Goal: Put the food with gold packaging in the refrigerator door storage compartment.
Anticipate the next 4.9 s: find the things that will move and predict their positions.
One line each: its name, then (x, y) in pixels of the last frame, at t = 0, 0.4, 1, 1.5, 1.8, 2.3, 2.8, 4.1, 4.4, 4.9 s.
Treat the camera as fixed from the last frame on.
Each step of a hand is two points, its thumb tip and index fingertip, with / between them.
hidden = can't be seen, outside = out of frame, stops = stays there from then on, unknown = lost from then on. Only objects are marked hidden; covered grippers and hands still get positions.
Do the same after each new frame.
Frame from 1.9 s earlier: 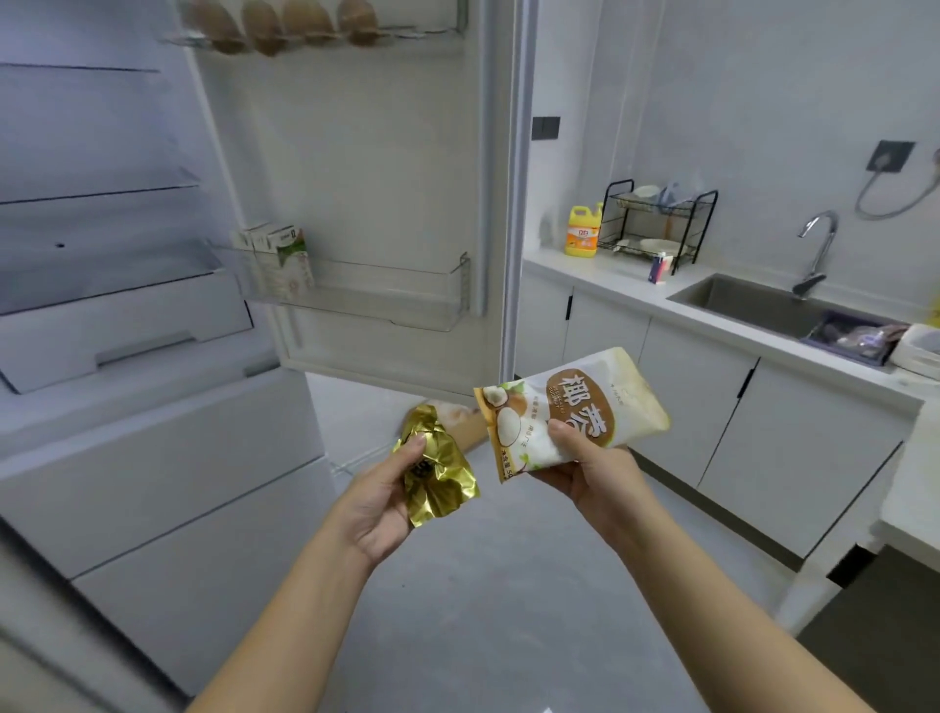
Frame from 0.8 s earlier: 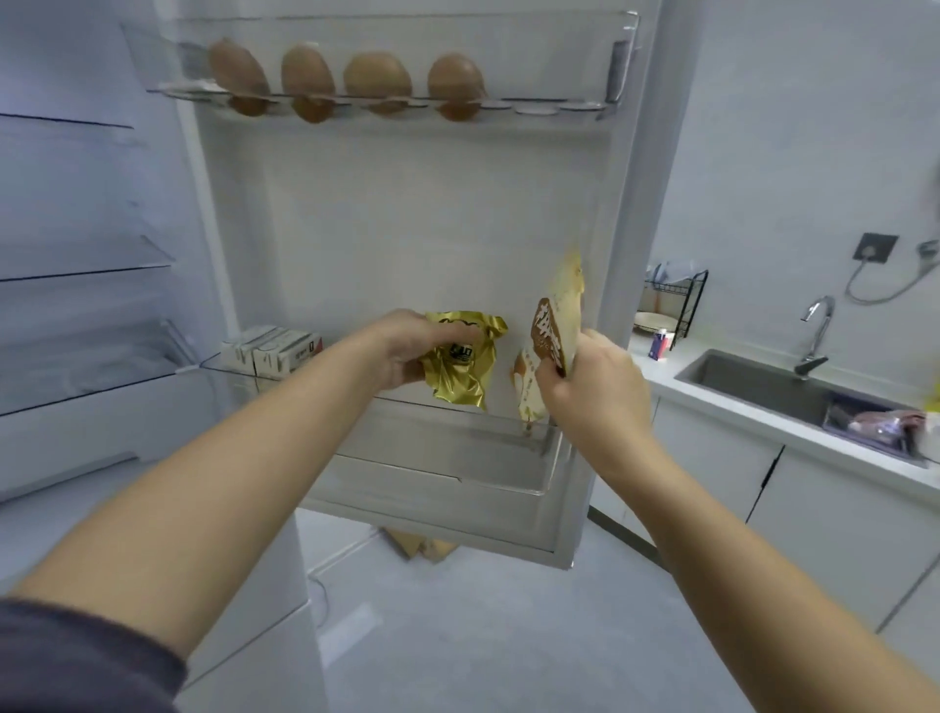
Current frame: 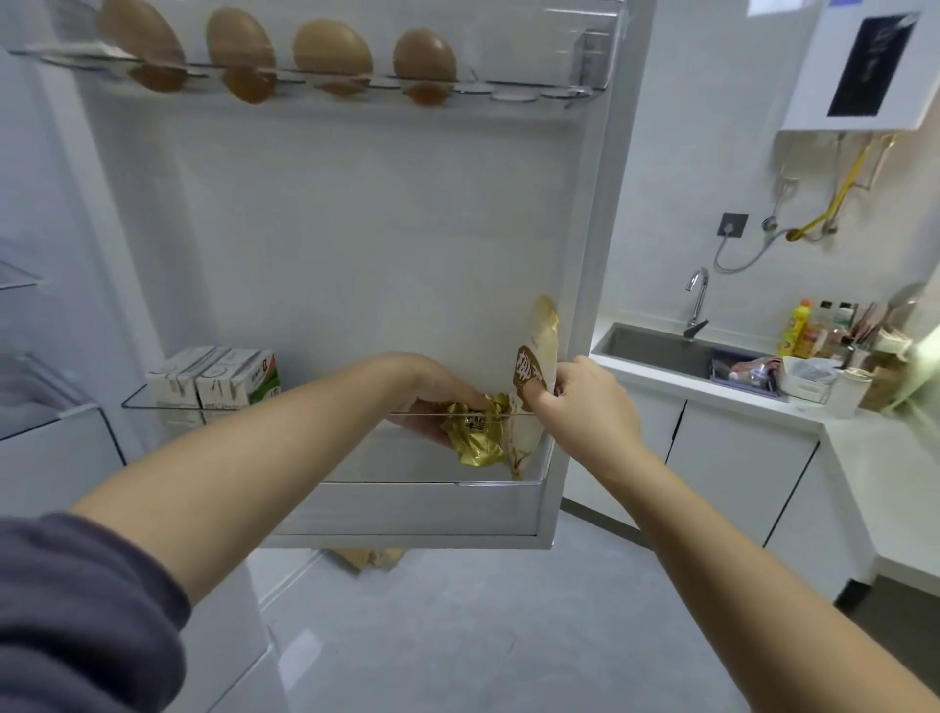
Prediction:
left hand: (488, 412)/(474, 423) (486, 419)/(465, 438) (486, 409)/(448, 419) (540, 443)/(496, 378) (775, 634)/(709, 526) outside outside unknown
right hand: (528, 373)/(546, 410) (531, 376)/(546, 402) (541, 370)/(544, 383) (635, 464)/(639, 412) (852, 629)/(851, 551) outside unknown

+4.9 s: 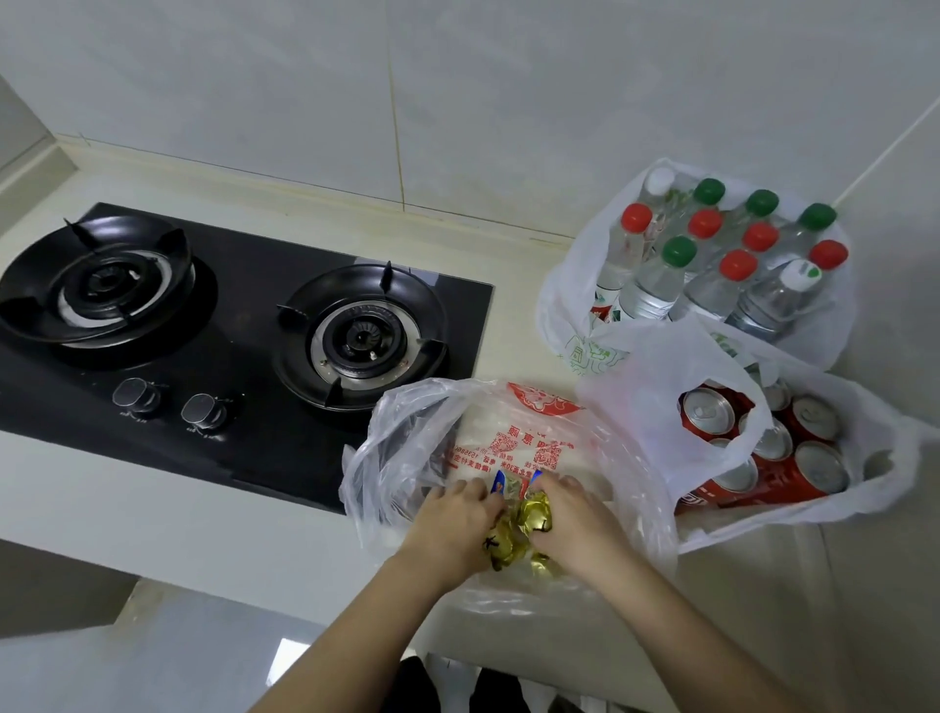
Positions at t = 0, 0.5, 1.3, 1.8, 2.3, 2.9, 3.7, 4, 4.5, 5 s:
gold foil food packet: (505, 538) (487, 502) (280, 484) outside hidden hidden hidden hidden hidden hidden
gold foil food packet: (536, 516) (543, 501) (417, 418) (138, 619) hidden hidden hidden hidden hidden hidden
left hand: (489, 541)/(497, 494) (495, 519)/(478, 489) (308, 456)/(333, 464) outside unknown
right hand: (531, 530)/(528, 479) (526, 519)/(540, 479) (396, 420)/(393, 414) (113, 655)/(122, 637) unknown

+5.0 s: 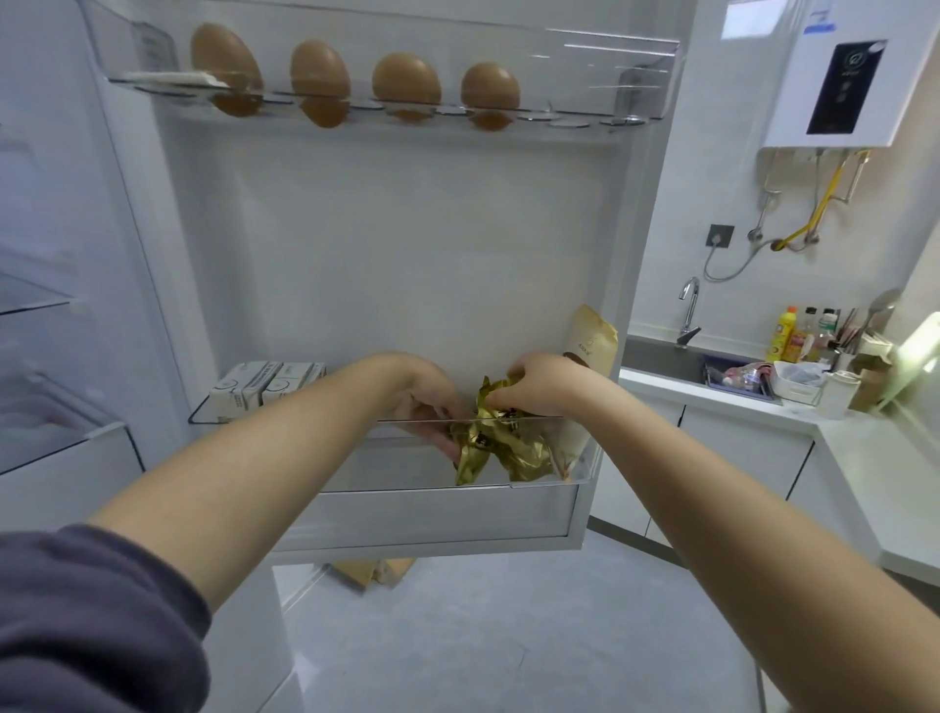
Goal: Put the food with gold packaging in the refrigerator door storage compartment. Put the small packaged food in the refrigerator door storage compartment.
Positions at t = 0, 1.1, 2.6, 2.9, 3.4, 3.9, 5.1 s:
gold foil food packet: (473, 448) (444, 440) stops
left hand: (460, 432)/(462, 444) (437, 395)/(419, 423) outside outside unknown
right hand: (483, 395)/(508, 395) (493, 376)/(500, 348) outside outside unknown

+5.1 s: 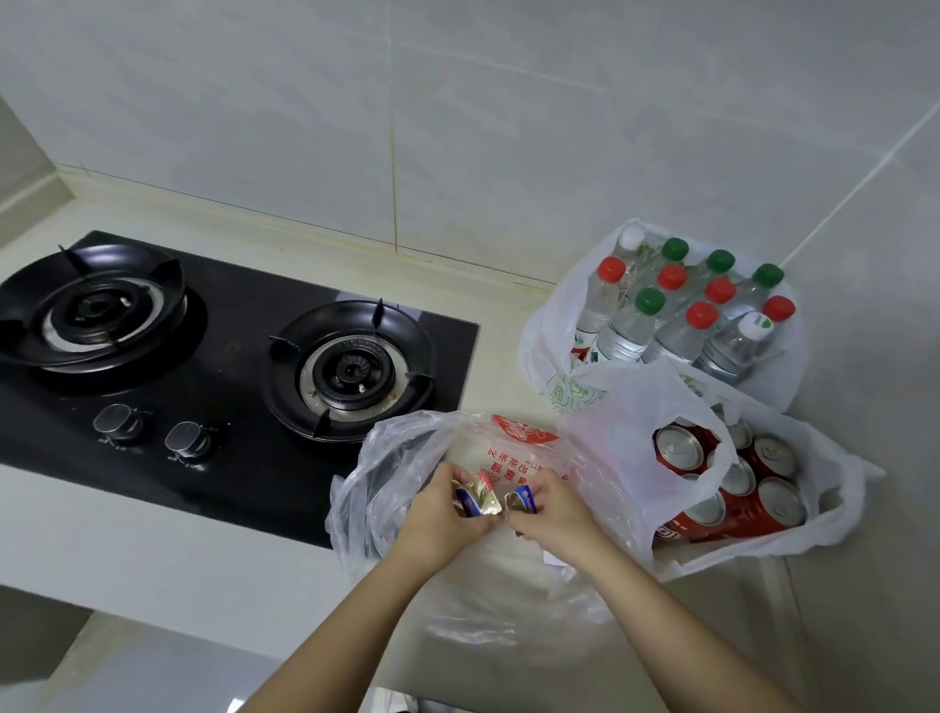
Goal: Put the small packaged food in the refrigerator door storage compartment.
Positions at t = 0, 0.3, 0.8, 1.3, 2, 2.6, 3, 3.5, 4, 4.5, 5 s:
small blue and gold butter pack: (476, 498) (451, 487) (406, 516) outside hidden hidden hidden hidden hidden hidden hidden
small blue and gold butter pack: (520, 500) (509, 499) (477, 504) (361, 599) hidden hidden hidden hidden hidden hidden hidden
left hand: (497, 515)/(470, 488) (479, 518)/(456, 479) (431, 533)/(409, 505) (250, 706)/outside unknown
right hand: (505, 517)/(520, 497) (494, 502)/(489, 503) (460, 502)/(451, 508) (341, 586)/(332, 617) unknown

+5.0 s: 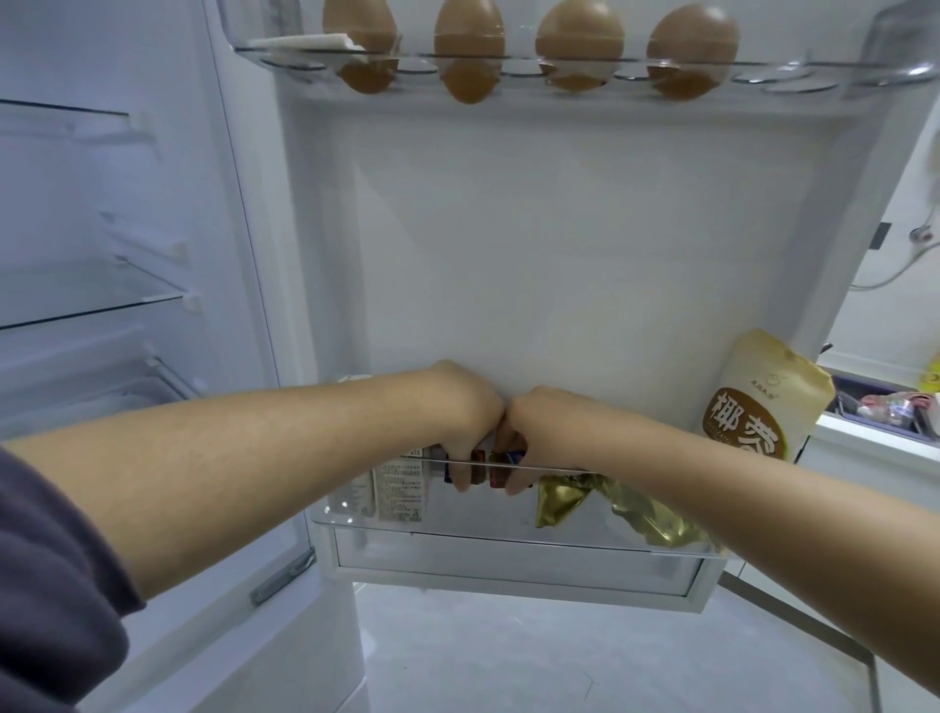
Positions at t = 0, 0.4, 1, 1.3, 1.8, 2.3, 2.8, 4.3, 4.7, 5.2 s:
gold foil food packet: (561, 498) (561, 498) (561, 498) (561, 498) (561, 498) (609, 509) (579, 496) hidden hidden hidden
left hand: (471, 485)/(472, 463) (474, 486)/(474, 457) (514, 441)/(501, 404) (534, 431)/(518, 386) (524, 414)/(500, 401) (519, 425)/(496, 413) (520, 406)/(491, 399) unknown
right hand: (502, 491)/(493, 467) (500, 484)/(498, 451) (551, 496)/(529, 462) (550, 475)/(531, 447) (562, 505)/(575, 493) (564, 504)/(575, 493) (551, 439)/(536, 437) unknown

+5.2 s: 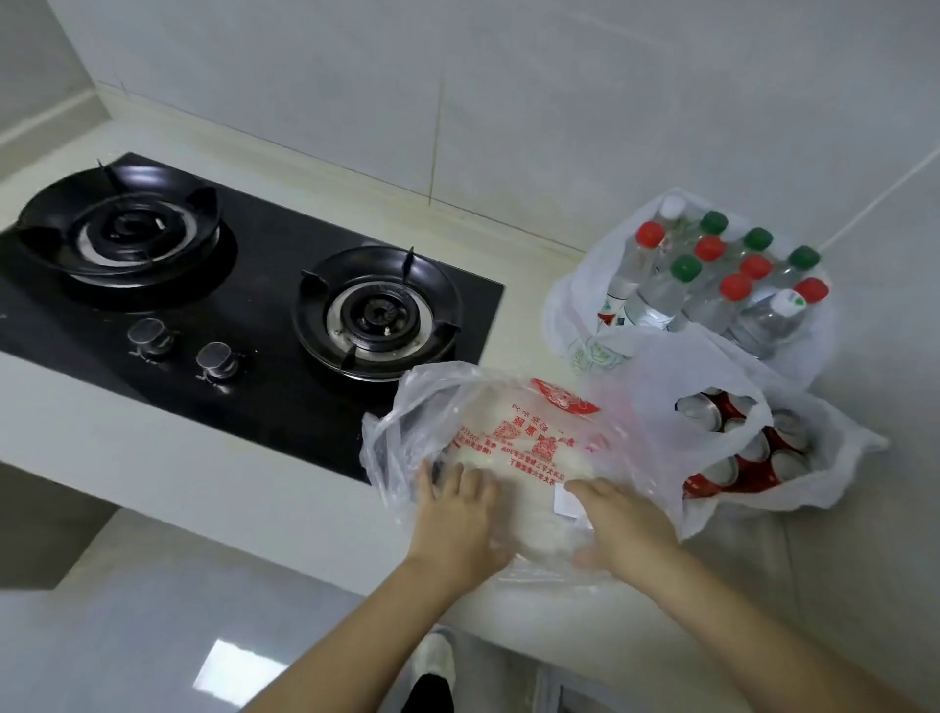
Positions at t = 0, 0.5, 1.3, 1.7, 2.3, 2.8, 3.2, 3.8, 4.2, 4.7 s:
small blue and gold butter pack: hidden hidden (523, 495) (516, 496) (515, 491) (474, 470) (398, 477) outside hidden hidden
small blue and gold butter pack: (570, 501) (570, 501) (599, 501) (596, 508) (556, 490) (511, 462) (477, 452) (147, 623) hidden hidden
left hand: (508, 540)/(492, 475) (525, 537)/(489, 478) (511, 493)/(517, 464) (503, 491)/(512, 465) (509, 494)/(504, 469) (465, 468)/(482, 452) (396, 477)/(421, 467) outside unknown
right hand: (568, 549)/(564, 475) (595, 496)/(591, 481) (600, 493)/(604, 497) (618, 520)/(606, 492) (550, 499)/(552, 461) (526, 459)/(498, 454) (477, 457)/(453, 457) (112, 655)/(124, 700) unknown

